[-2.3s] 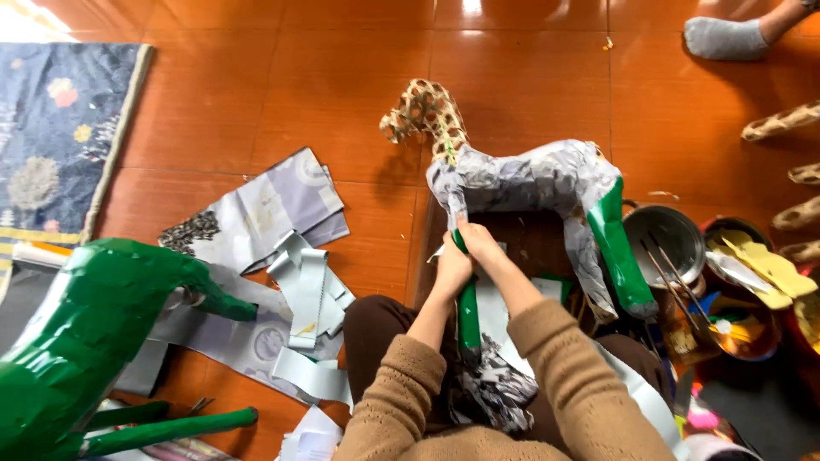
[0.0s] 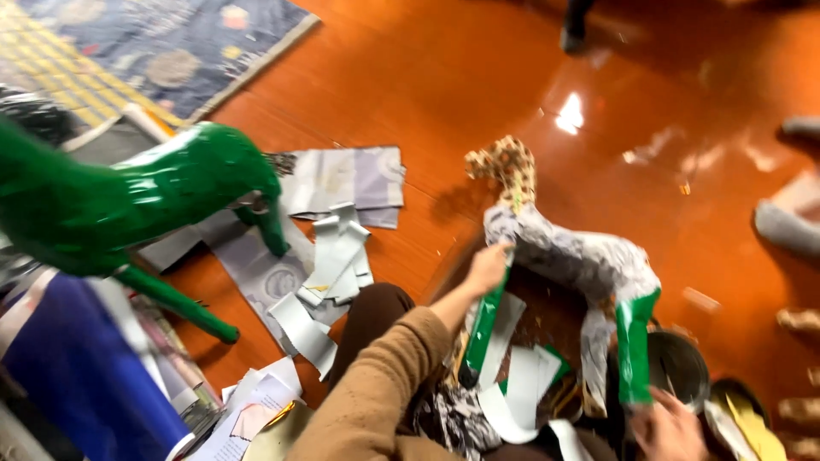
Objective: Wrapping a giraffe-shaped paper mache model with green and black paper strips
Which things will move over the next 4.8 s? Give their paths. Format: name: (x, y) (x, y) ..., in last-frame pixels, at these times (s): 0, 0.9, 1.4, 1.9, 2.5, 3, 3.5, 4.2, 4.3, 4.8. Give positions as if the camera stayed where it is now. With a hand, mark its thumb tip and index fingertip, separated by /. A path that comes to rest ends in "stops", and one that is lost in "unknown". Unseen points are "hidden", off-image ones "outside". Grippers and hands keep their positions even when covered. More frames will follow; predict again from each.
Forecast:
paper mache giraffe model: (564, 260) (572, 255) (574, 257) (568, 257) (564, 256) (571, 254) (575, 254) (565, 167) (549, 111) (478, 206)
glue brush: hidden (511, 286) (691, 411) (688, 419) stops
short green paper strip: (505, 256) (502, 253) (510, 253) (519, 270) (505, 267) (504, 262) (507, 263) hidden hidden hidden
left hand: (501, 254)/(513, 246) (493, 271)/(498, 243) (506, 269)/(510, 244) (500, 243)/(518, 252) (515, 274)/(501, 261) (522, 280)/(496, 253) (444, 321)/(434, 301) (426, 280)/(464, 303) (416, 270)/(451, 293) (497, 315)/(493, 302)
right hand: (623, 409)/(620, 390) (537, 324)/(531, 305) (666, 383)/(665, 368) (515, 292)/(520, 297) (512, 276)/(512, 281) (498, 250)/(494, 264) (516, 251)/(508, 255) (572, 359)/(546, 323) (573, 368)/(555, 331) outside

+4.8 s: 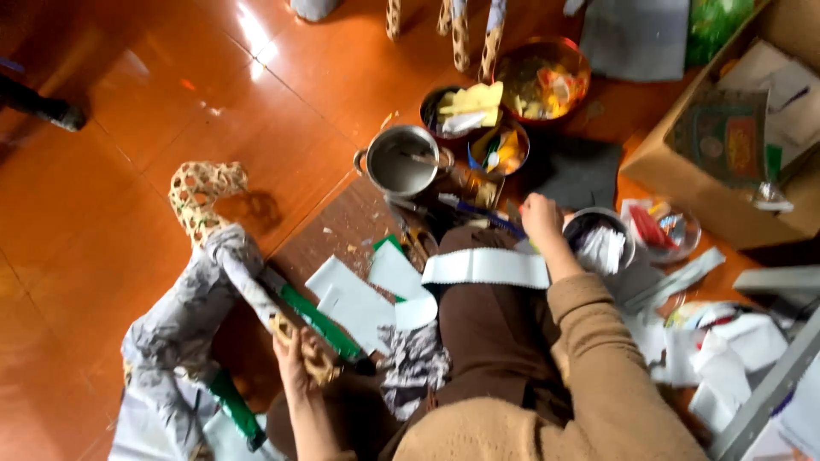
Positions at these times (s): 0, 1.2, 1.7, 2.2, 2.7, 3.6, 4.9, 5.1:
black paper square: hidden (397, 336) (355, 372) (375, 362) (373, 337) (366, 288) stops
left hand: (291, 331)/(283, 327) (372, 363)/(375, 353) (321, 397)/(330, 382) (353, 370)/(352, 363) (352, 366)/(344, 354) (271, 450)/(263, 444) outside outside
right hand: (522, 209)/(526, 211) (390, 397)/(382, 387) (343, 381)/(343, 361) (350, 361)/(335, 346) (390, 320)/(380, 292) (394, 313)/(392, 313) (396, 318)/(398, 316) (393, 322)/(396, 319)

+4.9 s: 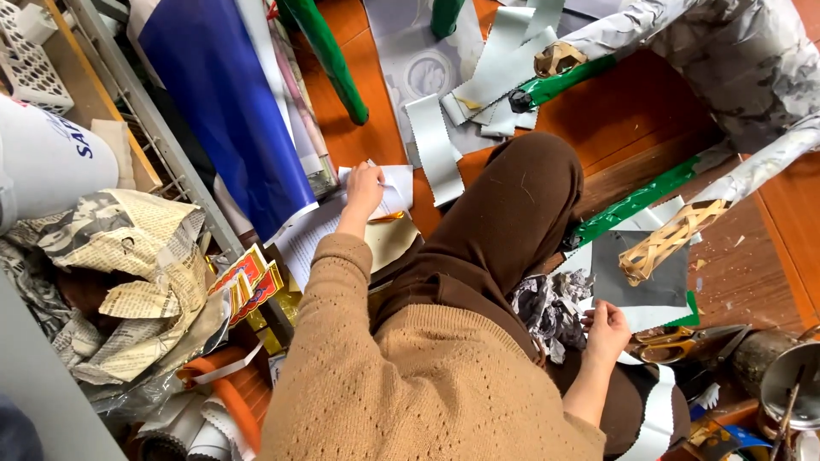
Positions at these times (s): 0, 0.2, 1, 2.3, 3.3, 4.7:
white printed paper sheets: (336, 220) (360, 201) (353, 212) (373, 203) (354, 222) (372, 191)
left hand: (381, 186)/(380, 179) (377, 193)/(379, 191) (387, 169)/(385, 165) (384, 175)/(398, 169) (328, 249)/(324, 237) (358, 177)/(364, 172)
right hand: (601, 301)/(599, 302) (600, 301)/(599, 302) (596, 303)/(595, 300) (594, 302)/(593, 300) (585, 303)/(586, 299) (582, 304)/(584, 300)

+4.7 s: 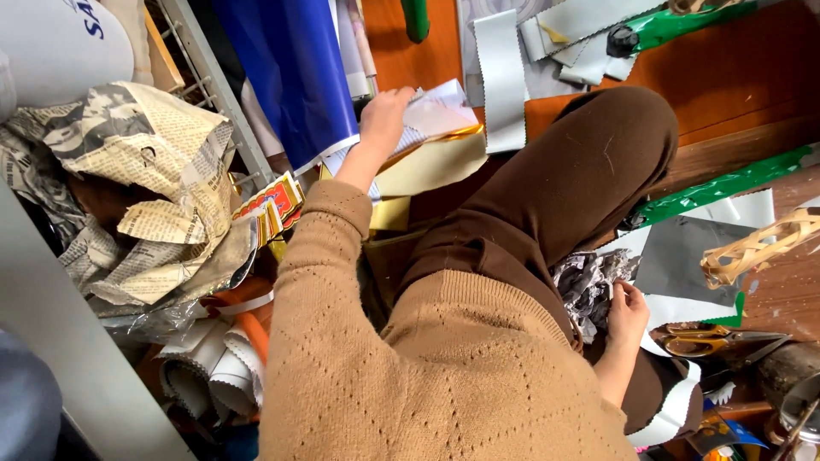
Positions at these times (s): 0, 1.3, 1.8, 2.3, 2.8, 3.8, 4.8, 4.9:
newspaper piece: hidden (404, 110) (404, 110) (406, 107) (437, 81) (727, 265) (672, 357) (669, 356)
left hand: (401, 104)/(409, 99) (366, 143)/(377, 125) (387, 142)/(387, 142) (389, 138)/(388, 129) (391, 75)/(395, 62) (678, 257)/(688, 193) (626, 281)/(651, 300) (612, 264)/(634, 292)
right hand: (618, 283)/(620, 279) (617, 281)/(618, 277) (617, 282)/(618, 277) (616, 281)/(618, 277) (615, 289)/(617, 284) (735, 314)/(719, 302) (694, 357)/(699, 351) (671, 361)/(677, 357)

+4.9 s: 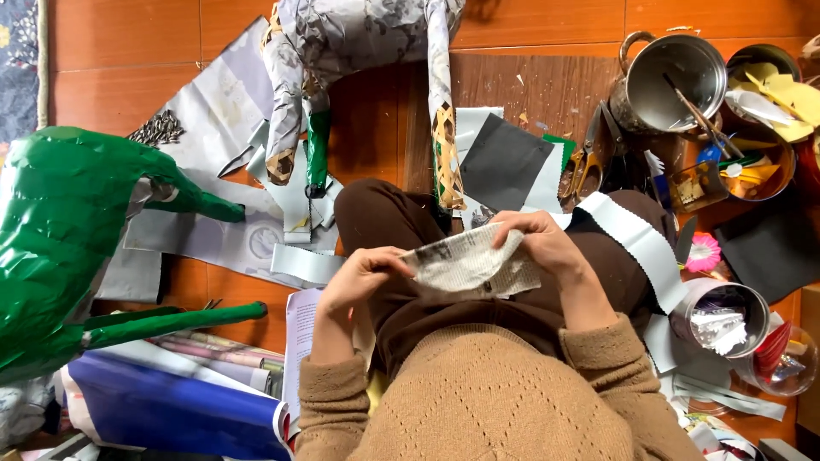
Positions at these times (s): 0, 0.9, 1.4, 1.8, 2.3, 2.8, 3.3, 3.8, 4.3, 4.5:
newspaper piece: (470, 264) (474, 259) (440, 209) (439, 202) (440, 181) (446, 179) (454, 182) (461, 195) (476, 191) (470, 193)
left hand: (392, 277)/(412, 273) (438, 242)/(430, 239) (432, 198)/(440, 194) (429, 189)/(450, 189) (450, 189)/(441, 183) (453, 173)/(448, 175) (452, 158)/(444, 160) (476, 159)/(445, 138) (480, 167)/(455, 147) (476, 169)/(454, 151)
right hand: (508, 244)/(496, 245) (485, 241)/(483, 243) (461, 213)/(464, 210) (467, 240)/(460, 220) (458, 173)/(467, 179) (456, 168)/(463, 152) (450, 165)/(452, 158) (461, 172)/(458, 164) (467, 191)/(473, 198) (471, 187)/(474, 197)

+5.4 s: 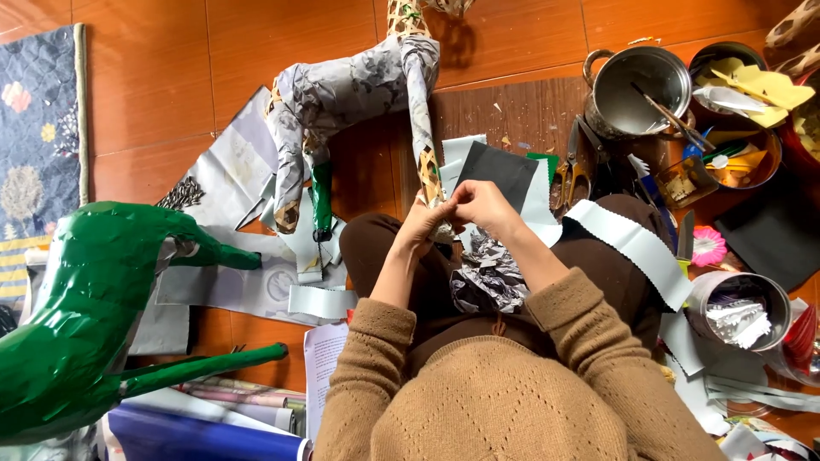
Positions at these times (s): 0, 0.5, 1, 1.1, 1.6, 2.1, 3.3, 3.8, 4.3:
black paper square: (497, 175) (497, 175) (497, 175) (490, 186) (486, 181) (483, 199) (427, 252) (445, 244) (422, 228)
newspaper piece: (443, 228) (442, 217) (432, 232) (431, 230) (430, 219) (444, 221) (437, 219) (440, 222) (424, 211)
left hand: (456, 197)/(441, 186) (455, 202)/(439, 188) (446, 208)/(435, 186) (444, 209)/(432, 187) (436, 202)/(429, 179) (447, 204)/(440, 188) (416, 288)/(424, 305) (422, 242)/(437, 241) (418, 235)/(439, 235)
right hand: (442, 213)/(447, 204) (453, 198)/(443, 184) (458, 199)/(464, 180) (484, 191)/(492, 190) (499, 200)/(505, 200) (509, 210)/(500, 171) (471, 238)/(455, 203) (493, 219)/(483, 182) (436, 226)/(445, 224)

